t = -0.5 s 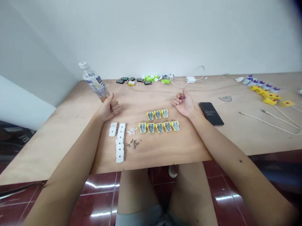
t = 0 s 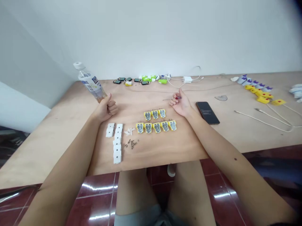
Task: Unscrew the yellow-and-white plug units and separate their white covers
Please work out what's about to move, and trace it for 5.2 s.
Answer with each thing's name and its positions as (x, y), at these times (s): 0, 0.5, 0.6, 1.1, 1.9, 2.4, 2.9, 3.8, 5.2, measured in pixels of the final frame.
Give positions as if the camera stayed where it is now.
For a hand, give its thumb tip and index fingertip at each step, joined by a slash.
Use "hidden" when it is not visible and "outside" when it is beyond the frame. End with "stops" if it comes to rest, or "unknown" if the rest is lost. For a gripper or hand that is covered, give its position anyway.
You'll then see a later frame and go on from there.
yellow plug unit: (140, 128) (140, 128) (140, 128) (137, 129) (157, 147) (156, 147) (157, 148) hidden (156, 147)
purple-handled screwdriver: (174, 99) (174, 99) (173, 99) (176, 98) (187, 98) (167, 149) (165, 151) (142, 147) (163, 140)
small white plastic piece: hidden hidden hidden hidden hidden hidden hidden (132, 132) (150, 132)
left hand: (112, 92)/(106, 105) (129, 111)/(127, 113) (137, 123)/(137, 118) (140, 137)/(145, 128) (142, 151)/(157, 144) (126, 140)/(128, 138) (137, 126)/(134, 128) (134, 131)/(134, 132) (148, 133)/(148, 135)
right hand: (178, 86)/(178, 96) (178, 85)/(177, 95) (178, 85)/(177, 95) (177, 86)/(178, 95) (183, 88)/(183, 102) (161, 148)/(160, 148) (156, 150)/(155, 147) (141, 142)/(139, 145) (154, 134)/(149, 132)

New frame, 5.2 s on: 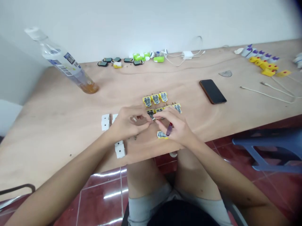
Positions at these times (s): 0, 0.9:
left hand: (151, 121)/(151, 123) (134, 114)/(134, 114)

